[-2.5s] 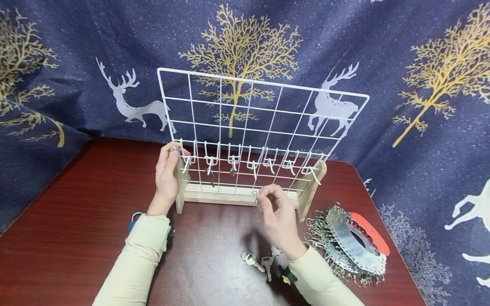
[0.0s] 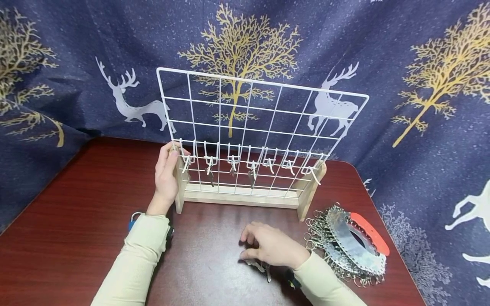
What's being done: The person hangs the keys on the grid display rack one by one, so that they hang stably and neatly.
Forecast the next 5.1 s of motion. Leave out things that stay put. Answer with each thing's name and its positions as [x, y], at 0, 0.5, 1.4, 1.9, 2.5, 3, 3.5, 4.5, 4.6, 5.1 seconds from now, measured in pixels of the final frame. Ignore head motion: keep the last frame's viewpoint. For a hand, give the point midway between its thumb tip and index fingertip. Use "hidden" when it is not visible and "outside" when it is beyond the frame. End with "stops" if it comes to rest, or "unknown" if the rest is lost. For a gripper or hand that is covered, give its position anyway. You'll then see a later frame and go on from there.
broad silver key on ring: [253, 263] [251, 260] [249, 259] [247, 247] [247, 221] [261, 201] [267, 192] [267, 185] [267, 185] [270, 180]
right hand: [240, 250] [243, 258] [246, 254] [248, 244] [250, 221] [268, 198] [275, 187] [275, 179] stops

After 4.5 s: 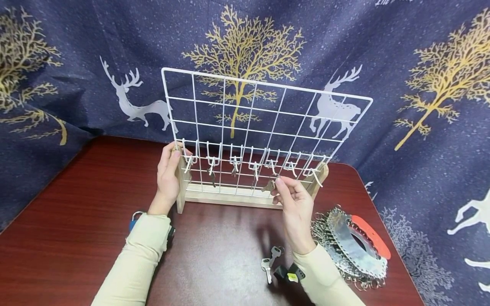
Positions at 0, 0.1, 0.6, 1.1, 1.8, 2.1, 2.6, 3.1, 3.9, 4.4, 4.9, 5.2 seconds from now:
broad silver key on ring: [269, 186] [269, 186] [272, 181] [271, 174] stops
long dark metal key on ring: [275, 254] [275, 254] [275, 254] [275, 254] [275, 254] [275, 254] [275, 254] [274, 254] [276, 255] [276, 251] [277, 225] [283, 208]
left hand: [178, 148] [178, 148] [179, 148] [178, 148] [177, 148] [178, 149] [178, 148] [178, 148] [181, 155] [184, 159] stops
right hand: [277, 180] [277, 180] [277, 181] [278, 190] [263, 228] [269, 244] [276, 253] [279, 252] [280, 251] [279, 244] [280, 221] [287, 204]

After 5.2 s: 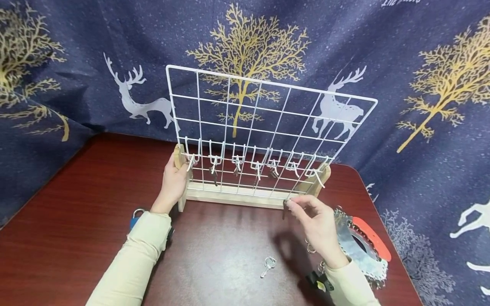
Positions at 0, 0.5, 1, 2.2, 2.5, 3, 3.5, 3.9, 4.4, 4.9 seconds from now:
long dark metal key on ring: [285, 208] [293, 195] [292, 190] [291, 186] [291, 186] [294, 178] stops
right hand: [289, 204] [300, 190] [300, 186] [300, 179] [300, 179] [299, 181] [297, 189] [293, 203] [269, 258] [269, 264]

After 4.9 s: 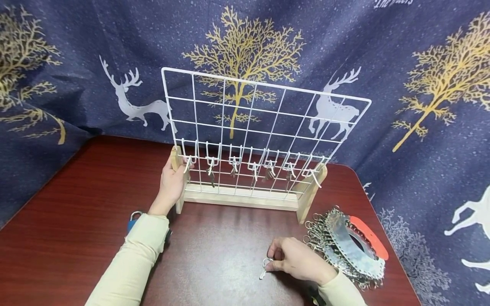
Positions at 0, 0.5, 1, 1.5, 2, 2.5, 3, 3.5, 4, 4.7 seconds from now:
slim silver key on ring: [265, 269] [266, 269] [267, 267] [265, 268] [264, 265] [261, 257] [260, 252] [261, 249] [278, 225] [305, 197]
right hand: [267, 265] [268, 265] [268, 265] [269, 264] [264, 262] [265, 256] [263, 249] [263, 242] [282, 220] [318, 196]

